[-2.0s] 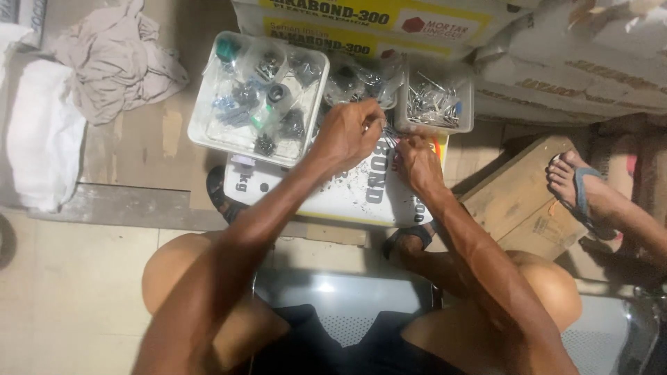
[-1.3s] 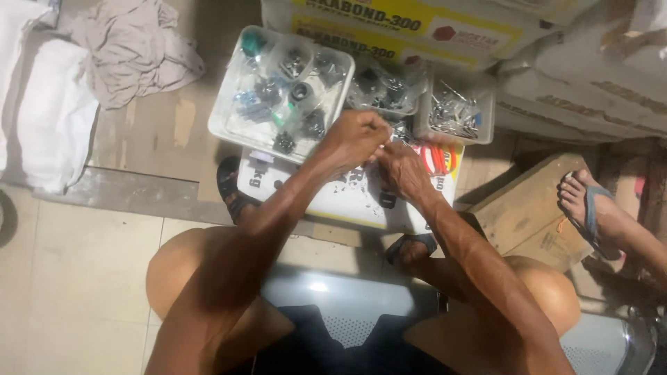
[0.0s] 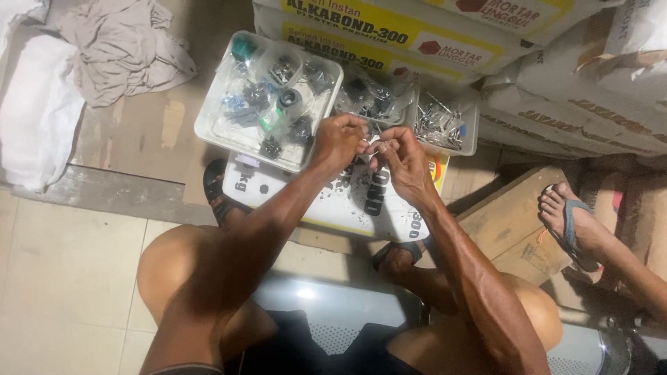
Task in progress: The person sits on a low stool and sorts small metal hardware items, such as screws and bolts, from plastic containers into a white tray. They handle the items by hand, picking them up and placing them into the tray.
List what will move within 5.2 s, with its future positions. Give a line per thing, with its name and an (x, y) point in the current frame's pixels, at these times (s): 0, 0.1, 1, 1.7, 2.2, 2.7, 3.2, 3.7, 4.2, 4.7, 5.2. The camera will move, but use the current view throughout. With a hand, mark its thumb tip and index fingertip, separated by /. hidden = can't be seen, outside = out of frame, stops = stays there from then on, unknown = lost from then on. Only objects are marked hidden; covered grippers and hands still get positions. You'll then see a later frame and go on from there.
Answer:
small bunch of metal pins: (368, 143) (368, 141) (369, 140) (350, 141) (355, 143) (369, 155) (358, 142) (357, 143) (356, 150) (355, 151) (367, 143)
left hand: (365, 130)/(367, 123) (365, 125)/(366, 119) (364, 140)/(373, 141) (353, 150)/(352, 153) (355, 165)/(356, 167) (363, 158)/(368, 159) (352, 149)/(359, 143) (349, 144)/(353, 140) (349, 141)/(352, 138) (347, 145)/(352, 145) (355, 145)/(363, 144)
right hand: (384, 146)/(381, 135) (384, 148)/(386, 131) (361, 145)/(368, 124) (383, 206)/(385, 190) (377, 195)/(376, 188) (374, 156)/(374, 152) (399, 176)/(398, 171) (371, 161)/(372, 141) (367, 167)/(360, 151) (365, 164)/(357, 154) (366, 153)/(371, 134)

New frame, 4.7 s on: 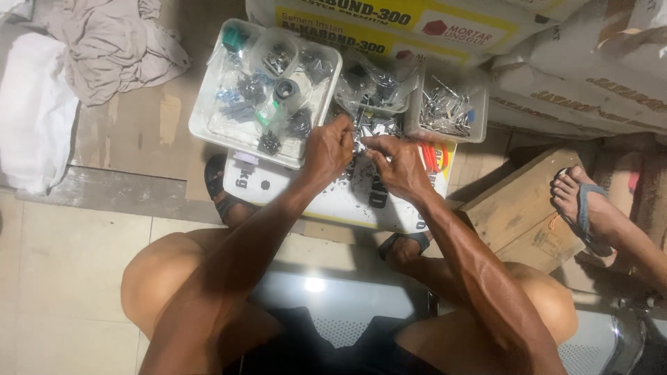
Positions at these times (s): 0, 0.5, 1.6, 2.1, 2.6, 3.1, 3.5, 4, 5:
small bunch of metal pins: (357, 142) (369, 133) (351, 122) (351, 110) (357, 121) (364, 132) (369, 140) (357, 125) (364, 132)
left hand: (348, 136)/(354, 136) (357, 135)/(365, 134) (343, 133)/(345, 136) (344, 112)/(350, 112) (351, 107)/(358, 102) (352, 124)/(356, 121) (367, 138)/(368, 133) (354, 118)/(353, 112) (361, 136)/(368, 136)
right hand: (368, 155)/(359, 145) (369, 144)/(373, 123) (388, 152)/(384, 142) (372, 154)/(374, 149) (321, 172)/(329, 179) (352, 147)/(351, 145) (376, 143)/(371, 150) (365, 148)/(370, 122) (361, 136)/(364, 135)

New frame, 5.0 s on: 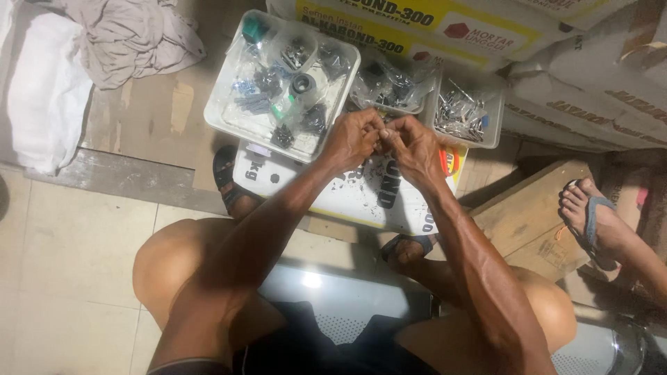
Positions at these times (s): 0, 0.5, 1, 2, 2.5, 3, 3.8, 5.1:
small bunch of metal pins: (380, 129) (375, 113) hidden hidden (381, 123) (386, 126) (379, 126) (382, 123)
left hand: (377, 133)/(384, 133) (372, 117)/(378, 112) (368, 82)/(374, 78) (374, 96)/(379, 85) (375, 120)/(382, 115) (381, 123)/(383, 117) (372, 123)/(379, 121) (379, 134)/(383, 134)
right hand: (377, 133)/(381, 132) (415, 146)/(410, 143) (407, 160)/(402, 157) (355, 145)/(357, 144) (385, 126)/(383, 129) (398, 133)/(391, 136) (382, 140)/(375, 115) (390, 148)/(409, 124)

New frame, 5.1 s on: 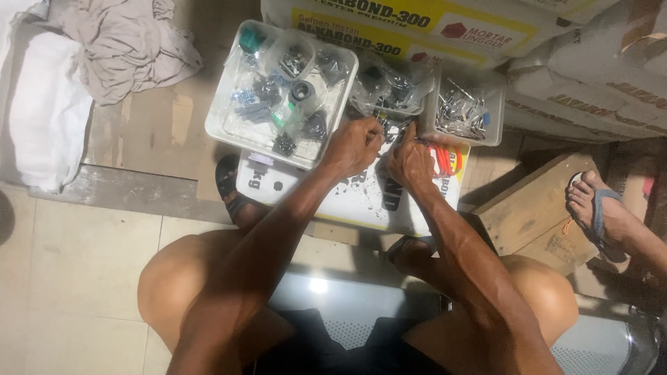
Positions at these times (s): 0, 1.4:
small bunch of metal pins: (382, 127) (370, 134)
left hand: (381, 138)/(384, 138) (363, 150)/(360, 144)
right hand: (391, 151)/(409, 126) (407, 162)/(411, 166)

